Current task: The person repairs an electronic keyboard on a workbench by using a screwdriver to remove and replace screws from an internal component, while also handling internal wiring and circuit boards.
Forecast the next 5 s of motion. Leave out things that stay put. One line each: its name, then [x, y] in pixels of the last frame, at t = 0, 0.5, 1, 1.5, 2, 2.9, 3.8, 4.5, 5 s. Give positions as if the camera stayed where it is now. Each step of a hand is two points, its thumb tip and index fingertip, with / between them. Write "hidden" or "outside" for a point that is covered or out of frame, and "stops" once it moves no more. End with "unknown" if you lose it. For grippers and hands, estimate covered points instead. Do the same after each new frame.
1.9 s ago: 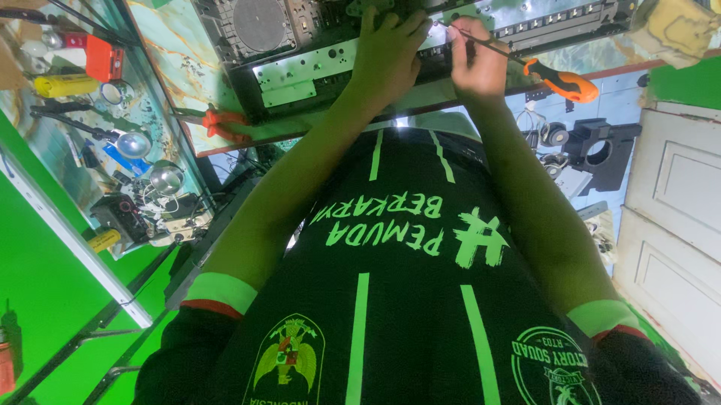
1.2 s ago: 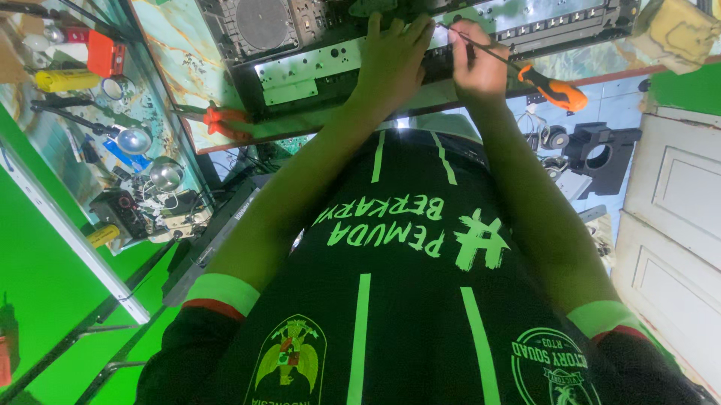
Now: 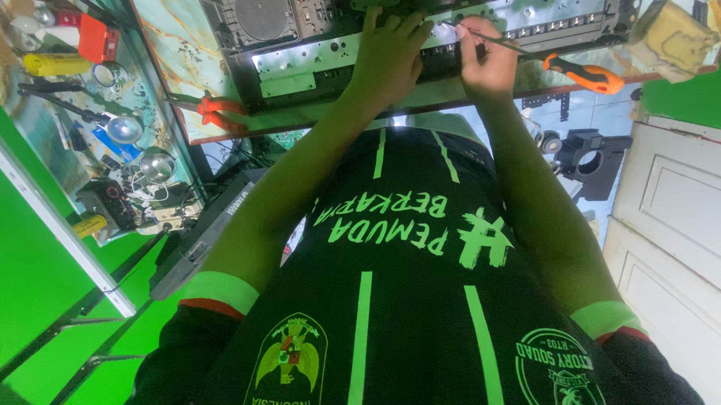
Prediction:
orange and black screwdriver: [545, 60] [551, 52] [541, 64] [561, 56] [564, 55] [566, 52] [573, 44] stops
left hand: [415, 56]/[429, 20] [419, 58]/[431, 20] [419, 59]/[430, 19] [417, 45]/[429, 24] [416, 41]/[416, 34] [415, 45]/[424, 29] [414, 65]/[422, 53] [417, 43]/[413, 32] [410, 47]/[417, 30]

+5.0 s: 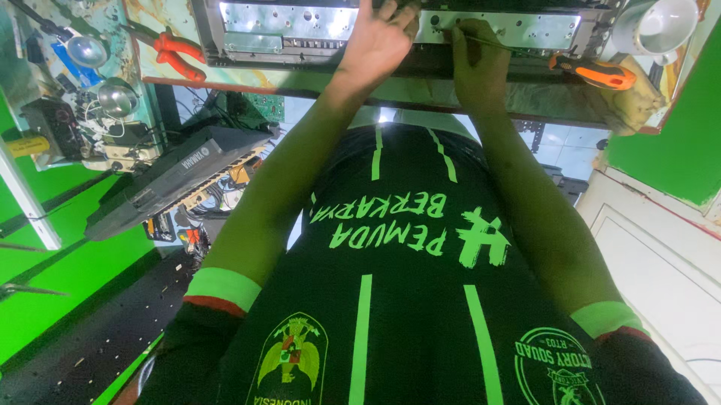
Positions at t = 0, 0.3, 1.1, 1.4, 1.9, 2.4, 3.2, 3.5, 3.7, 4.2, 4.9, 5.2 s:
orange and black screwdriver: [548, 60] [546, 57] [552, 54] [555, 50] [562, 43] outside [402, 13] outside outside outside outside [375, 2]
left hand: [396, 33]/[406, 16] [396, 39]/[401, 27] [411, 26]/[410, 19] [408, 22]/[411, 14] [411, 16]/[420, 5] [416, 45]/[419, 31] outside outside outside outside outside outside
right hand: [455, 32]/[453, 30] [455, 33]/[455, 29] [456, 33]/[453, 29] [456, 32]/[454, 28] [455, 29]/[453, 27] [425, 38]/[422, 46] [426, 41]/[421, 36] [430, 17]/[433, 7] [425, 4]/outside outside outside outside

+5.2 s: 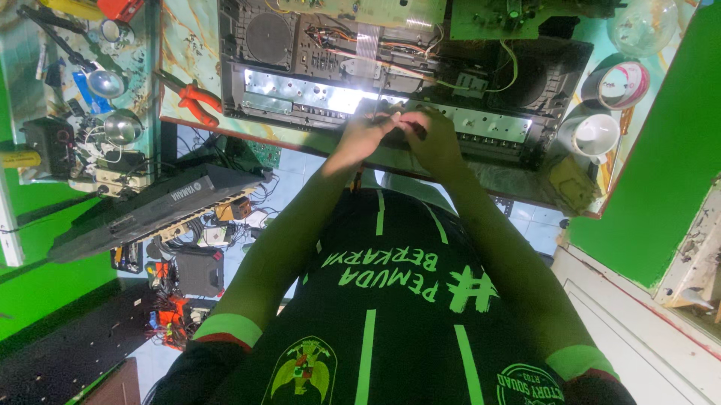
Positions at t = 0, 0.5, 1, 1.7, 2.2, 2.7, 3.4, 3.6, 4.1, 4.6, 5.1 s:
orange and black screwdriver: [374, 123] [372, 140] [365, 144] [367, 146] [368, 148] [372, 139] [401, 144] [420, 151] [474, 156] [461, 149] [453, 150]
left hand: [399, 117]/[393, 116] [383, 130]/[398, 110] [384, 132]/[402, 116] [387, 133]/[394, 125] [389, 137]/[407, 122] [388, 133]/[399, 123] [378, 91]/[390, 95] [396, 112]/[407, 121] [402, 121]/[404, 122] [394, 127]/[383, 110] [398, 126]/[380, 111]
right hand: [400, 124]/[400, 117] [415, 123]/[419, 118] [418, 127]/[422, 123] [426, 137]/[429, 125] [420, 147]/[418, 131] [414, 152]/[414, 139] [423, 156]/[407, 144] [413, 153]/[407, 137] [420, 132]/[419, 123] [416, 132]/[416, 126] [411, 135]/[414, 128]

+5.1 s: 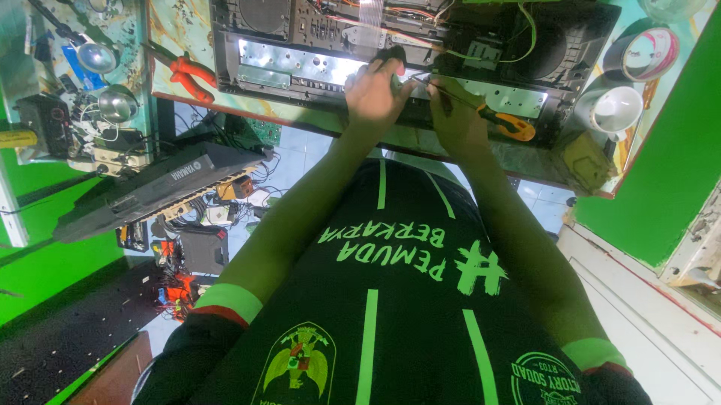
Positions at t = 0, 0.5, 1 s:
orange and black screwdriver: [475, 107] [475, 107] [449, 69]
left hand: [416, 80]/[397, 63] [415, 80]/[397, 68] [402, 85]/[401, 69]

